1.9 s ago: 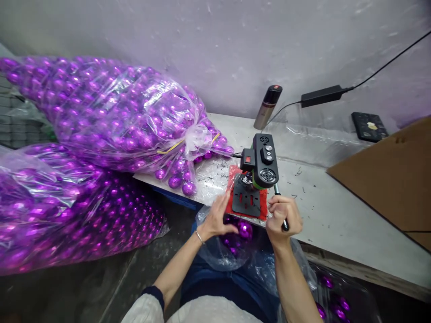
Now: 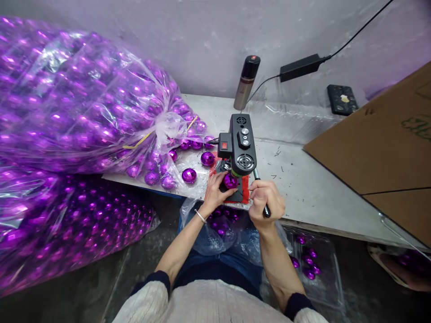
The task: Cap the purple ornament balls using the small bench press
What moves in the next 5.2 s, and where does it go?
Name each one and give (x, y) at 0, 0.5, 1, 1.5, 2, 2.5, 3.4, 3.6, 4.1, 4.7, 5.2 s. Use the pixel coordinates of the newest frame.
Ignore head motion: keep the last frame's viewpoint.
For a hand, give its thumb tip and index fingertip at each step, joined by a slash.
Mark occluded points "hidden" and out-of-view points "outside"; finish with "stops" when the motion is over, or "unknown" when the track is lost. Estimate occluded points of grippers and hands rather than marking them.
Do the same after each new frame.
black press lever handle: (265, 209) (256, 211) (249, 211) (264, 209) (263, 209) (262, 210) (261, 204) (262, 203) (258, 204) (263, 203) (267, 205)
purple ornament ball: (231, 181) (231, 182) (230, 181) (231, 207) hidden hidden hidden hidden hidden hidden hidden
purple ornament ball: (189, 176) (189, 176) (189, 176) (189, 176) (192, 172) (225, 177) (286, 183) (286, 183) (336, 187) (242, 213) (220, 184)
left hand: (236, 189)/(228, 172) (236, 189)/(228, 173) (236, 189)/(228, 173) (234, 218)/(230, 195) (201, 171)/(192, 164) (229, 182)/(219, 171) (210, 186)/(214, 182) (252, 200)/(254, 198) (320, 199)/(336, 192) (228, 200)/(232, 202) (221, 181)/(215, 175)
right hand: (255, 191)/(248, 199) (252, 201)/(244, 202) (248, 200)/(241, 202) (257, 190)/(248, 200) (255, 192)/(247, 200) (254, 192)/(246, 200) (249, 190)/(247, 190) (249, 188)/(245, 186) (248, 189)/(243, 189) (251, 188)/(246, 187) (254, 192)/(247, 190)

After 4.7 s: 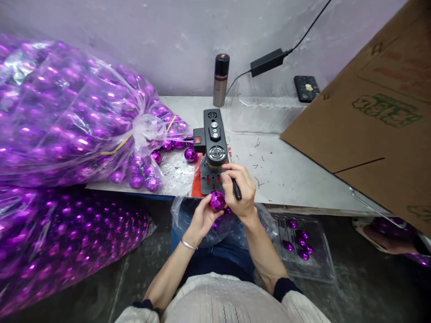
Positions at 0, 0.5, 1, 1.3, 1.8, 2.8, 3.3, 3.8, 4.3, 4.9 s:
black press lever handle: (236, 189) (239, 190) (239, 192) (240, 191) (240, 193) (234, 198) (235, 199) (234, 199) (242, 190) (237, 196)
purple ornament ball: (217, 200) (198, 178) (208, 172) (211, 175) (208, 175) (209, 174) (209, 174) (209, 174) (209, 179) hidden
left hand: (212, 194)/(217, 195) (205, 176)/(200, 172) (217, 179)/(208, 167) (221, 183)/(214, 167) (219, 185)/(214, 167) (220, 185)/(215, 168) (220, 185)/(215, 168) (220, 185)/(215, 167) (220, 187)/(214, 170) (199, 155)/(191, 146)
right hand: (225, 177)/(221, 177) (227, 181)/(221, 179) (227, 183)/(221, 181) (227, 181)/(222, 181) (230, 181)/(224, 187) (228, 188)/(223, 192) (228, 189)/(223, 193) (229, 189)/(224, 193) (233, 177)/(225, 185) (229, 182)/(224, 191)

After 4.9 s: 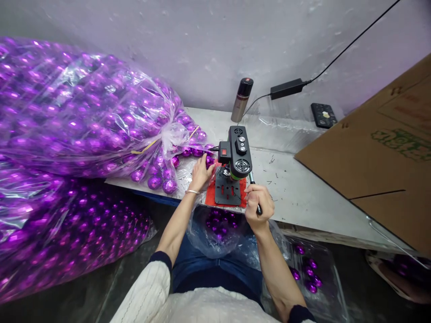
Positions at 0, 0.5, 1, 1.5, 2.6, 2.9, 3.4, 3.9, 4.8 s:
purple ornament ball: (209, 161) (209, 180) (220, 185) (228, 185) (228, 186) (230, 186) (229, 186) (229, 186) hidden
left hand: (215, 164)/(207, 155) (214, 183)/(209, 171) (224, 188)/(216, 175) (233, 193)/(225, 177) (234, 194)/(227, 179) (235, 194)/(227, 179) (235, 194)/(228, 179) (233, 195)/(227, 180) (203, 154)/(195, 145)
right hand: (251, 194)/(245, 202) (255, 189)/(247, 199) (255, 188)/(248, 197) (253, 191)/(246, 198) (250, 197)/(244, 201) (248, 201)/(242, 203) (248, 203)/(242, 204) (254, 190)/(246, 197) (251, 193)/(244, 203)

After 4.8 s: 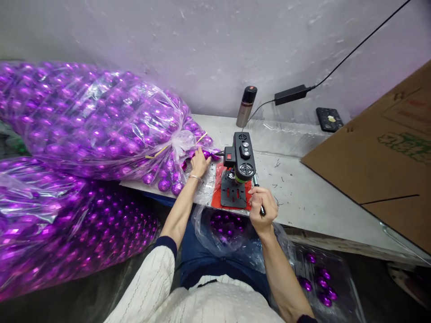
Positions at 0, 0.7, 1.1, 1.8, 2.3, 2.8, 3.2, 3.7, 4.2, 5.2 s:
purple ornament ball: (199, 156) (230, 184) (235, 188) (235, 187) (235, 187) (234, 224) hidden hidden hidden hidden
purple ornament ball: hidden hidden hidden hidden hidden hidden (192, 154) (202, 165) (224, 186) (233, 188)
left hand: (210, 158)/(202, 150) (234, 192)/(227, 180) (240, 196)/(232, 182) (240, 197)/(232, 183) (240, 196)/(232, 183) (239, 234)/(232, 204) (196, 155)/(192, 150) (207, 165)/(202, 159) (228, 187)/(222, 180) (239, 195)/(230, 181)
right hand: (255, 195)/(249, 204) (257, 193)/(251, 201) (256, 195)/(249, 200) (252, 204)/(246, 205) (252, 203)/(246, 206) (257, 196)/(250, 203) stops

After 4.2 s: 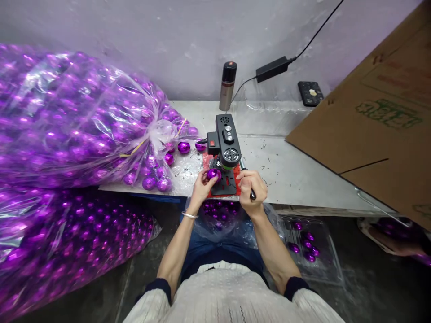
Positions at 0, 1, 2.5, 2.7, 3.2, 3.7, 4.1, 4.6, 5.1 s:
black press lever handle: (252, 192) (251, 194) (251, 195) (252, 195) (255, 191) (251, 197) (248, 199) stops
purple ornament ball: (213, 175) (222, 176) (216, 172) (216, 172) (224, 175) stops
left hand: (217, 176)/(211, 170) (228, 182)/(218, 169) (219, 175)/(214, 166) (220, 176)/(215, 166) (229, 183)/(222, 168) stops
right hand: (243, 179)/(237, 188) (243, 182)/(236, 188) (243, 182)/(237, 188) (243, 181)/(237, 188) (244, 178)/(237, 185) (243, 183)/(237, 190) (241, 188)/(235, 191) stops

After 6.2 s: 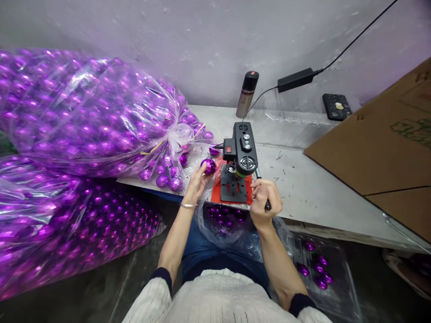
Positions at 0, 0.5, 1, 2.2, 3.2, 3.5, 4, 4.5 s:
black press lever handle: (267, 204) (267, 204) (265, 209) (257, 208) (263, 206) (270, 203) (269, 203) (267, 199)
purple ornament ball: (209, 167) (232, 180) (235, 183) (235, 182) hidden hidden hidden hidden
purple ornament ball: (214, 150) (214, 150) (214, 150) (214, 150) (213, 165) (213, 171) (214, 184) (216, 189)
left hand: (206, 163)/(209, 163) (236, 187)/(229, 174) (239, 190)/(231, 175) (240, 190)/(232, 175) unknown
right hand: (260, 188)/(251, 196) (260, 187)/(251, 194) (258, 190)/(250, 197) (255, 198)/(247, 201) (258, 191)/(251, 200) (261, 186)/(253, 196) (260, 187)/(252, 195) (253, 189)/(257, 187)

